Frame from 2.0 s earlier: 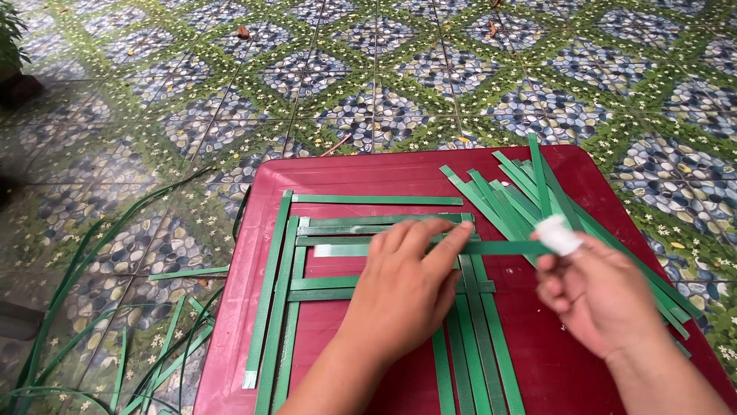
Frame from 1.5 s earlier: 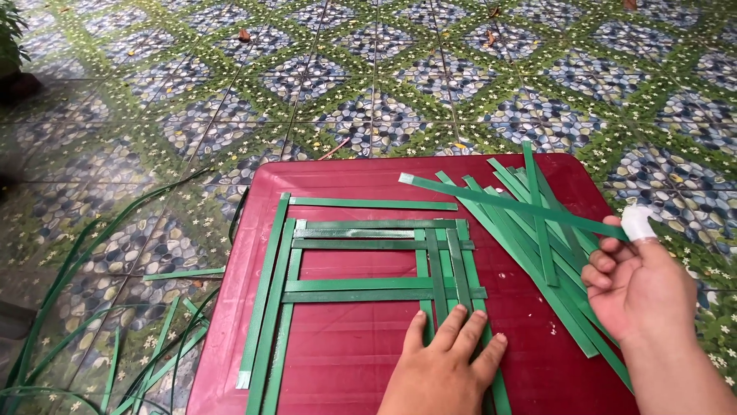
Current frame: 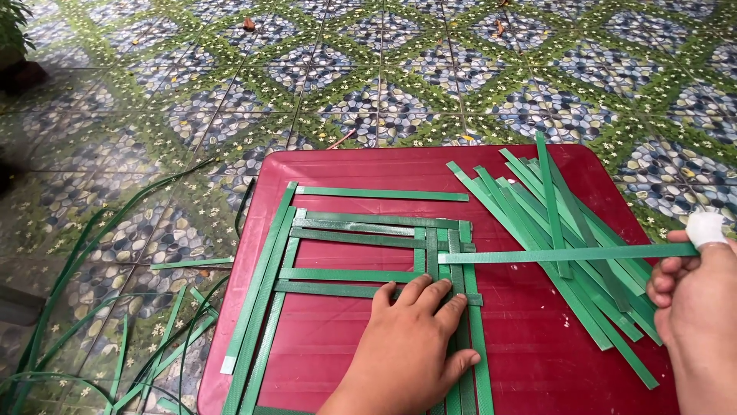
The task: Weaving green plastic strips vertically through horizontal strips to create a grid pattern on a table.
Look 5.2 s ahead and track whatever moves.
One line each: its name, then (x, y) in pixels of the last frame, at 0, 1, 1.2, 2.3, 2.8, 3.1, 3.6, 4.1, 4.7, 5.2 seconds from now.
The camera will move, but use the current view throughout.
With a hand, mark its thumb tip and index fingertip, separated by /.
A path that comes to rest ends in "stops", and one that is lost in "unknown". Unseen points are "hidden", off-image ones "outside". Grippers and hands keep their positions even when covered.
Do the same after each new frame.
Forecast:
green plastic strip with pale tip: (570, 254) (598, 257) (598, 257) (601, 257) (599, 258) (590, 256) (576, 257) (558, 259) (548, 262) (541, 263)
left hand: (478, 355)/(463, 297) (477, 357)/(461, 298) (477, 357)/(461, 298) (465, 336)/(442, 276) (463, 333)/(440, 276) (461, 332)/(438, 278) stops
right hand: (702, 232)/(678, 237) (735, 247)/(726, 249) (734, 247)/(725, 248) (736, 248)/(726, 250) (735, 249)/(723, 247) (721, 244)/(709, 248) (696, 255)/(681, 245) (677, 258)/(683, 237) (655, 259)/(654, 249) (644, 257)/(639, 254)

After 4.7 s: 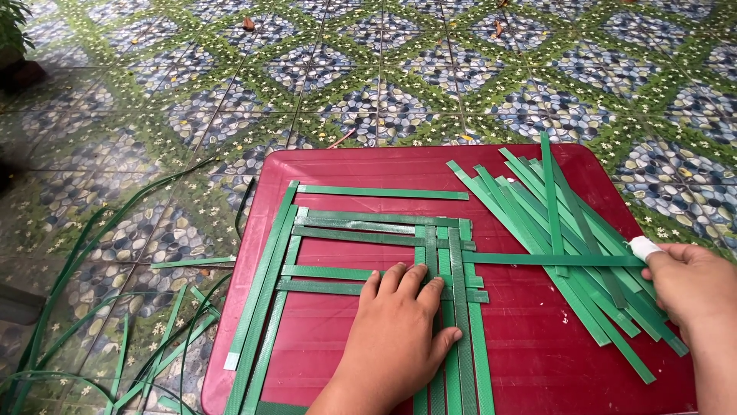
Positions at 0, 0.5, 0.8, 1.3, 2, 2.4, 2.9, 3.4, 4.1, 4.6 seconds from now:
green plastic strip with pale tip: (547, 259) (541, 260) (546, 262) (559, 265) (511, 264) (555, 275) (556, 274) (545, 270) (529, 265) (520, 257)
right hand: (653, 257)/(653, 247) (642, 254)/(638, 251) (648, 260)/(642, 249) (668, 263)/(668, 258) (561, 264)/(565, 235) (518, 276)/(500, 263) (529, 274)/(505, 265) (503, 271)/(480, 257) (502, 268)/(480, 255) (571, 258)/(571, 232)

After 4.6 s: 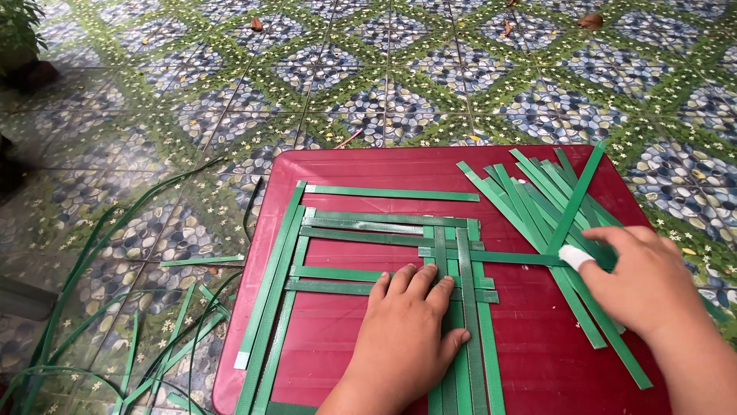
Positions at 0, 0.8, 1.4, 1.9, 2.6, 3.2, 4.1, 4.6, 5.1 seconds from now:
green plastic strip with pale tip: (530, 259) (530, 259) (518, 265) (504, 265) (480, 261) (444, 260) (434, 263) (438, 263) (434, 257)
plain green plastic strip: (573, 204) (573, 204) (573, 204) (573, 204) (573, 204) (573, 204) (551, 210) (550, 195) (550, 195)
left hand: (468, 334)/(450, 278) (468, 334)/(450, 278) (468, 334)/(450, 278) (469, 334)/(451, 278) (470, 334)/(452, 278) (427, 294)/(409, 249) (503, 388)/(484, 344) (508, 374)/(492, 324) (487, 329)/(481, 292)
right hand: (583, 261)/(583, 234) (587, 264)/(580, 242) (550, 276)/(529, 260) (537, 275)/(511, 262) (549, 275)/(528, 258) (523, 272)/(503, 253) (543, 274)/(514, 250) (589, 256)/(568, 242) (526, 271)/(514, 261)

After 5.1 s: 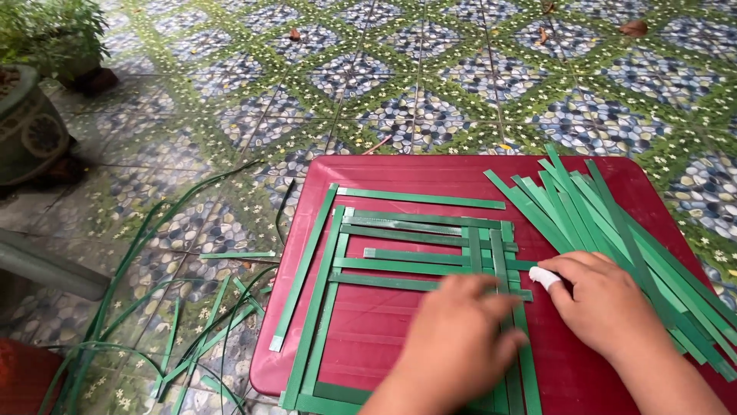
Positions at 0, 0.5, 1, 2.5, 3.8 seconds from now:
green plastic strip with pale tip: (458, 261) (454, 262) (450, 256) (450, 258) (443, 260)
woven green strip frame: (415, 300) (417, 300) (414, 300) (427, 302) (434, 304)
left hand: (507, 330)/(503, 296) (332, 256)/(323, 236) (340, 253)/(334, 241) (358, 250)/(365, 246) (359, 252)/(368, 253)
right hand: (551, 280)/(539, 270) (551, 283)/(535, 264) (557, 284)/(538, 258) (554, 260)/(551, 244) (553, 262)/(545, 248)

